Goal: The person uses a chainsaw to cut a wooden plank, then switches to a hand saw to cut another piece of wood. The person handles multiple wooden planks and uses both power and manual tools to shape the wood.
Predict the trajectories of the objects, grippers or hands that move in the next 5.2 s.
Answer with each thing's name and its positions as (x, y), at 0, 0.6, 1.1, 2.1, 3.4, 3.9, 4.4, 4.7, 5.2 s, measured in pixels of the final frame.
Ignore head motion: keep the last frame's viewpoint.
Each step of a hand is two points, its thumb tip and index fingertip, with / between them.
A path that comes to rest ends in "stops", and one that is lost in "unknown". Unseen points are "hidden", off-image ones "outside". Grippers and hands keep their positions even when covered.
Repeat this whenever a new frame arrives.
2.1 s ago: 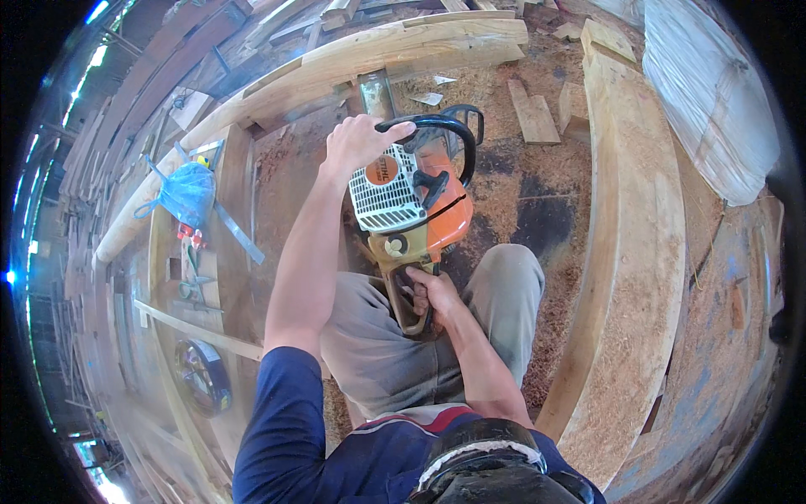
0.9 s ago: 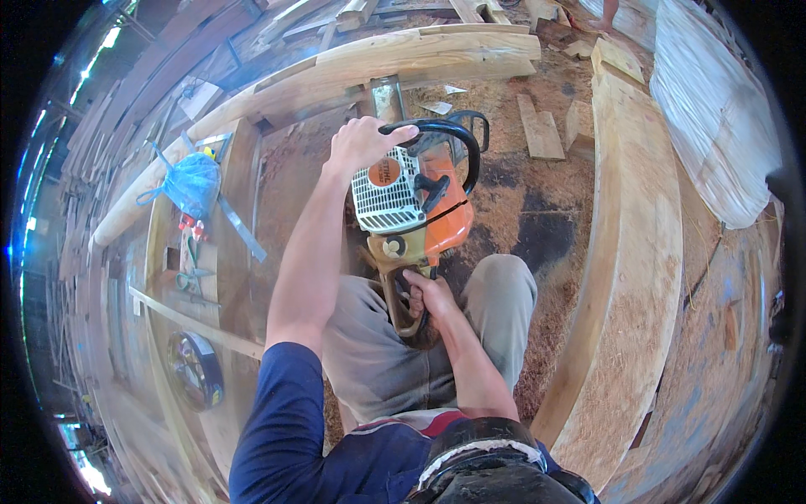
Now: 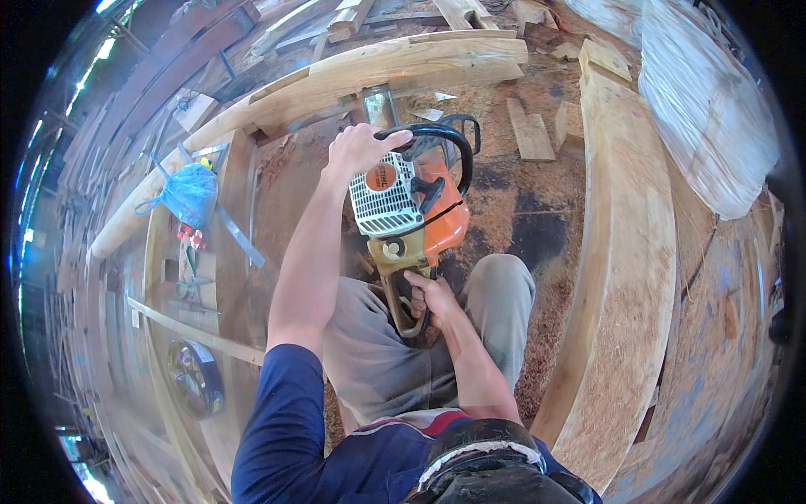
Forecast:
left hand: (407, 137)/(381, 149) (404, 136)/(377, 144) (406, 137)/(378, 146) (404, 141)/(378, 150) (400, 136)/(372, 152) (400, 140)/(372, 153) (399, 139)/(371, 152) (397, 139)/(370, 153) (386, 134)/(358, 146)
right hand: (408, 271)/(417, 286) (407, 268)/(418, 284) (410, 273)/(419, 289) (408, 271)/(421, 286) (409, 283)/(412, 295) (407, 284)/(411, 293) (408, 283)/(412, 293) (408, 283)/(412, 293) (401, 277)/(401, 286)

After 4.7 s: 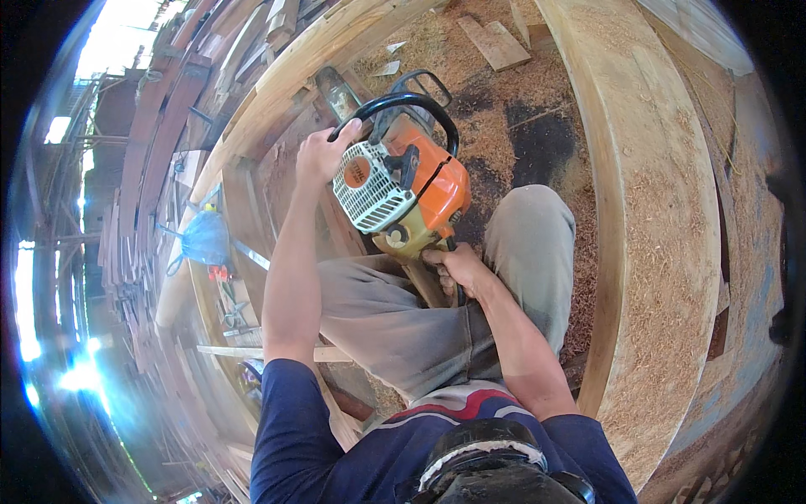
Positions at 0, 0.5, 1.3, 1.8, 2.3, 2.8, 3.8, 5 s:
orange and white chainsaw: (401, 184) (397, 183) (395, 179) (396, 180) (400, 180) (399, 175) (385, 159) (401, 199)
left hand: (357, 125)/(343, 145) (347, 123)/(330, 142) (337, 121)/(324, 148) (342, 120)/(329, 147) (330, 118)/(318, 149) (316, 120)/(315, 145) (321, 108)/(310, 136) (354, 138)/(340, 158)
right hand: (425, 254)/(433, 262) (419, 249)/(423, 256) (410, 244)/(415, 254) (411, 245)/(420, 254) (411, 253)/(420, 262) (412, 243)/(416, 242) (396, 227)/(404, 241) (433, 270)/(440, 278)

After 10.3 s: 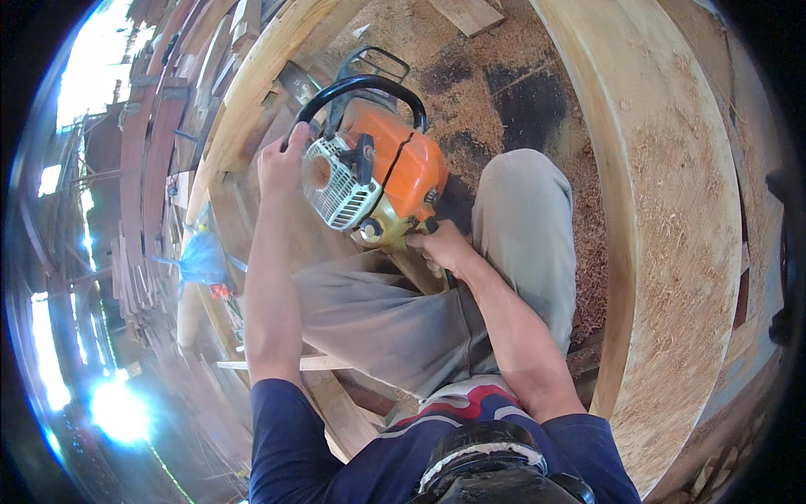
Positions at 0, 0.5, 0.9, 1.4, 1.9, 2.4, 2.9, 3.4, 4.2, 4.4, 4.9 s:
orange and white chainsaw: (373, 170) (374, 170) (370, 166) (368, 163) (364, 156) (365, 155) (369, 165) (371, 166) (364, 153) stops
left hand: (302, 128)/(297, 139) (290, 124)/(286, 158) (280, 128)/(278, 158) (284, 128)/(282, 158) (297, 115)/(290, 144) (307, 115)/(300, 130) (310, 120)/(304, 139) (307, 119)/(301, 139) (314, 109)/(309, 128) stops
right hand: (409, 242)/(414, 246) (402, 240)/(411, 246) (398, 240)/(410, 247) (396, 235)/(405, 241) (398, 222)/(409, 231) (397, 218)/(411, 226) (403, 231)/(417, 239) (406, 232)/(419, 241) (401, 216)/(416, 222) stops

